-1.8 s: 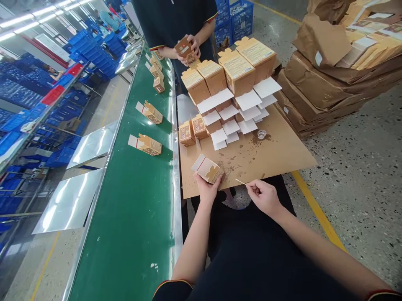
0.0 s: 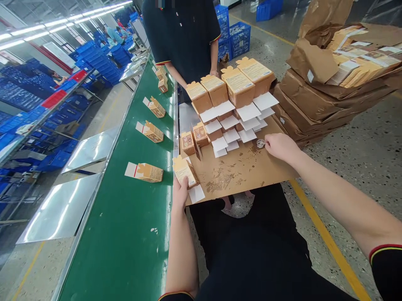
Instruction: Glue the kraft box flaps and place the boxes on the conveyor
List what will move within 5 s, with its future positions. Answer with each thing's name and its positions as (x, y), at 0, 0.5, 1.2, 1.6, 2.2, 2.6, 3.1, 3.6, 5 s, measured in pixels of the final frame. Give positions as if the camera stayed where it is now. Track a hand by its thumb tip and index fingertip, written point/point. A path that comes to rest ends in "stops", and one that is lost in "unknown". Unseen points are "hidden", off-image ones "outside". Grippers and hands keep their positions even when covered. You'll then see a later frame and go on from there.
thin glue applicator stick: (264, 143) (227, 189) (241, 183) (244, 189) (248, 183) (248, 177) (258, 176) (254, 177) (240, 191)
small kraft box: (185, 173) (202, 169) (213, 174) (212, 175) (133, 194) stops
small kraft box: (187, 143) (187, 143) (187, 143) (187, 143) (187, 143) (189, 144) (191, 174) (193, 176) (204, 179)
left hand: (187, 175)/(184, 172) (210, 175)/(199, 168) (219, 183)/(202, 177) (218, 182)/(201, 178) (145, 200)/(114, 214) (203, 156)/(193, 154) (193, 205)/(196, 197) (188, 174)/(189, 171) (214, 186)/(195, 180)
right hand: (259, 140)/(270, 147) (231, 189)/(231, 197) (246, 186)/(245, 193) (251, 192)/(251, 200) (255, 186)/(255, 193) (254, 180)/(253, 187) (264, 180)/(262, 187) (259, 180)/(259, 187) (244, 193)/(247, 201)

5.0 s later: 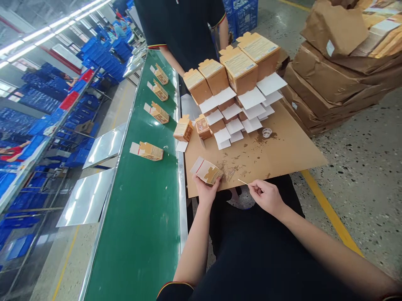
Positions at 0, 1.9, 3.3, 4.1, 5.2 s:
thin glue applicator stick: (244, 182) (271, 132) (248, 185) (263, 174) (246, 178)
small kraft box: (207, 171) (150, 141) stops
small kraft box: (183, 130) (193, 162) (210, 169) (148, 189) (148, 189)
small kraft box: hidden hidden (177, 101) (177, 101) (197, 167)
left hand: (219, 177)/(200, 172) (189, 166)/(190, 162) (223, 176)/(205, 171) (165, 191)/(148, 196) (199, 169)/(193, 163)
right hand: (249, 185)/(252, 193) (269, 130)/(278, 135) (254, 187)/(254, 196) (266, 177)/(268, 183) (251, 181)/(252, 186)

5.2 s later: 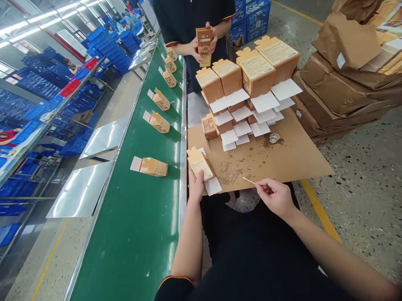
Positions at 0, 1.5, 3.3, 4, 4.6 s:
thin glue applicator stick: (250, 181) (252, 188) (284, 142) (235, 185) (252, 188)
small kraft box: (201, 166) (173, 179) (156, 134) stops
small kraft box: hidden (192, 127) (196, 173) (213, 165) (223, 172)
left hand: (202, 169)/(196, 162) (183, 179)/(164, 179) (193, 175)/(193, 174) (217, 172)/(207, 166) (228, 181)/(210, 176)
right hand: (254, 185)/(255, 190) (257, 192)/(257, 199) (287, 145)/(291, 149) (239, 187)/(240, 195) (258, 192)/(257, 199)

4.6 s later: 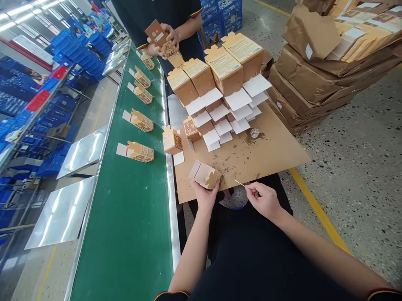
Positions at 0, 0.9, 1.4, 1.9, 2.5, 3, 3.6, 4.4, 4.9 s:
thin glue applicator stick: (241, 184) (248, 176) (259, 169) (244, 174) (224, 185) (238, 183) (244, 180) (271, 147) (259, 131)
small kraft box: (205, 175) (127, 155) stops
small kraft box: (172, 140) (172, 140) (181, 167) (186, 177) (193, 175) (166, 187) (137, 199) (129, 183) (129, 183)
small kraft box: hidden hidden (168, 142) (168, 142) (168, 142) (168, 142) (168, 142) (171, 175) (181, 177)
left hand: (218, 180)/(200, 177) (160, 192)/(147, 194) (205, 186)/(204, 182) (189, 177)/(183, 171) (206, 175)/(193, 172) unknown
right hand: (246, 188)/(247, 194) (251, 178)/(253, 184) (264, 173)/(264, 177) (250, 178)/(251, 183) (230, 187)/(233, 195) (244, 187)/(245, 194) (249, 183)/(251, 189) (273, 150)/(276, 154) (256, 129)/(266, 134)

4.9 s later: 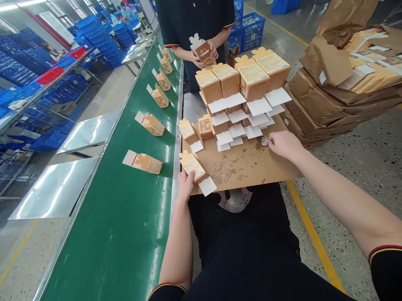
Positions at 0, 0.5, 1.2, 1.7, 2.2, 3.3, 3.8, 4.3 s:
thin glue applicator stick: (268, 140) (231, 178) (236, 175) (240, 183) (250, 180) (270, 141) (254, 154) (226, 185)
small kraft box: (194, 168) (205, 161) (216, 163) (211, 165) (157, 120) stops
small kraft box: (189, 133) (189, 133) (189, 133) (189, 133) (189, 133) (189, 160) (201, 165) (205, 164)
left hand: (192, 169)/(190, 163) (205, 170)/(196, 162) (215, 178)/(203, 167) (209, 177)/(196, 167) unknown
right hand: (264, 138)/(274, 144) (238, 180)/(237, 185) (241, 180)/(241, 186) (246, 187)/(247, 194) (254, 183)/(256, 190) (269, 142)/(275, 148) (258, 160)/(258, 164) (230, 188)/(232, 196)

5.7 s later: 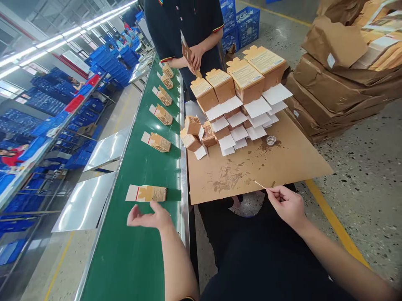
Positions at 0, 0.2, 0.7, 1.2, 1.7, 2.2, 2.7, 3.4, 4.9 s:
thin glue applicator stick: (261, 185) (259, 183) (280, 149) (277, 138) (235, 182) (232, 180) (251, 188) (264, 181) (279, 137)
small kraft box: (192, 142) (192, 142) (197, 171) (199, 176) (205, 170) (208, 171) (213, 175) (150, 189) (150, 189)
left hand: (156, 195)/(137, 200) (200, 167)/(197, 160) (202, 193)/(206, 192) (199, 177)/(198, 174) (214, 175)/(202, 167) (218, 178)/(204, 171) (225, 181)/(208, 172) (161, 194)/(142, 202) unknown
right hand: (265, 189)/(266, 196) (264, 186)/(266, 192) (283, 153)/(287, 159) (275, 138)/(284, 142) (243, 185)/(244, 190) (237, 184)/(239, 190) (256, 190)/(259, 198) (268, 186)/(270, 192) (282, 138)/(286, 142)

